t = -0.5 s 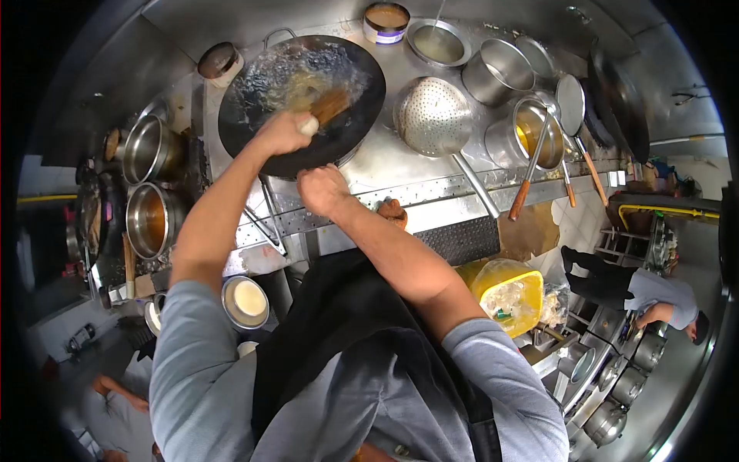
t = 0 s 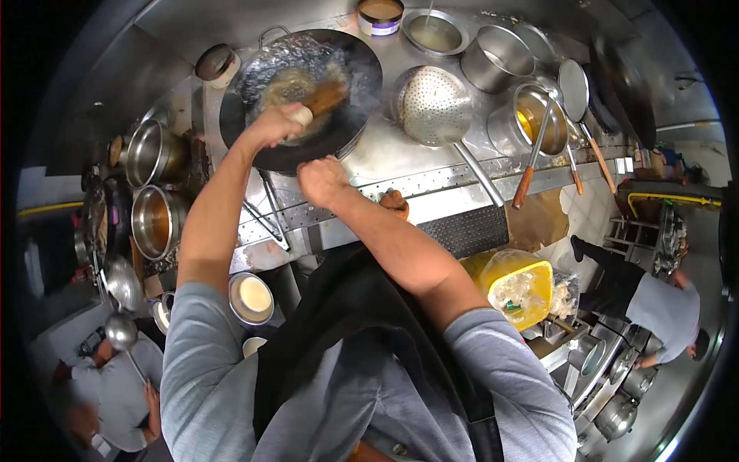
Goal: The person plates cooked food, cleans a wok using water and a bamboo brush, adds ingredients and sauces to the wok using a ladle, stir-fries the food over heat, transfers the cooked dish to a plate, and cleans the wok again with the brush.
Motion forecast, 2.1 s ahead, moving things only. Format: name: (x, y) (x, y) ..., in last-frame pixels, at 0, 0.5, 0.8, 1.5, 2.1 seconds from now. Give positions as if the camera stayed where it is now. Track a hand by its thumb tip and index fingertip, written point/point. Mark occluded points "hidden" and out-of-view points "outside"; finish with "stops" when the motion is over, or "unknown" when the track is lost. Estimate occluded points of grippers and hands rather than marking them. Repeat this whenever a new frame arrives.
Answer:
bamboo wok brush: (319, 102) (321, 102) (285, 105) (279, 91) (281, 85)
left hand: (300, 130)/(301, 108) (304, 133)/(306, 111) (273, 129)/(279, 110) (270, 113)/(269, 98) (279, 113)/(275, 96)

